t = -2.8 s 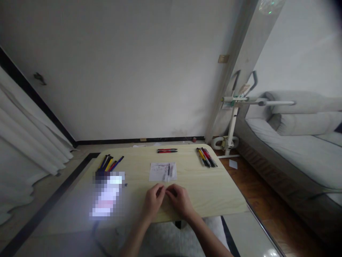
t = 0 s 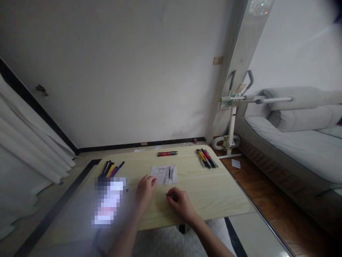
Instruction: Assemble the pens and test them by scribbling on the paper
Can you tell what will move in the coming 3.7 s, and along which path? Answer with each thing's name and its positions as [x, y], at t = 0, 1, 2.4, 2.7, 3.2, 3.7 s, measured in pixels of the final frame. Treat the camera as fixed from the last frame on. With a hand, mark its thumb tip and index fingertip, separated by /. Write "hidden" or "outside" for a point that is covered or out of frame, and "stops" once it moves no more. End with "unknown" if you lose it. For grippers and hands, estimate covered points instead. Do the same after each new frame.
small dark pen tip: [167, 194] [167, 195] [162, 193] [157, 189] [153, 175] [155, 176]
left hand: [156, 180]/[157, 181] [155, 189]/[157, 191] [164, 197]/[164, 195] [159, 191]/[159, 189] [154, 178]/[154, 177] [156, 178]/[155, 179]

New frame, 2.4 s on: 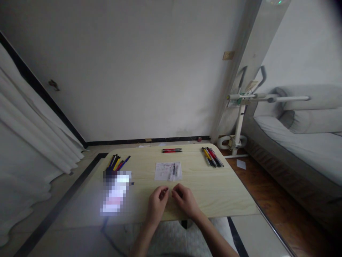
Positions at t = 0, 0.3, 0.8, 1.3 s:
small dark pen tip: [167, 188] [162, 184] [158, 170] [159, 171]
left hand: [169, 191]/[169, 190] [164, 185]/[164, 184] [158, 173]/[159, 172] [161, 173]/[160, 174]

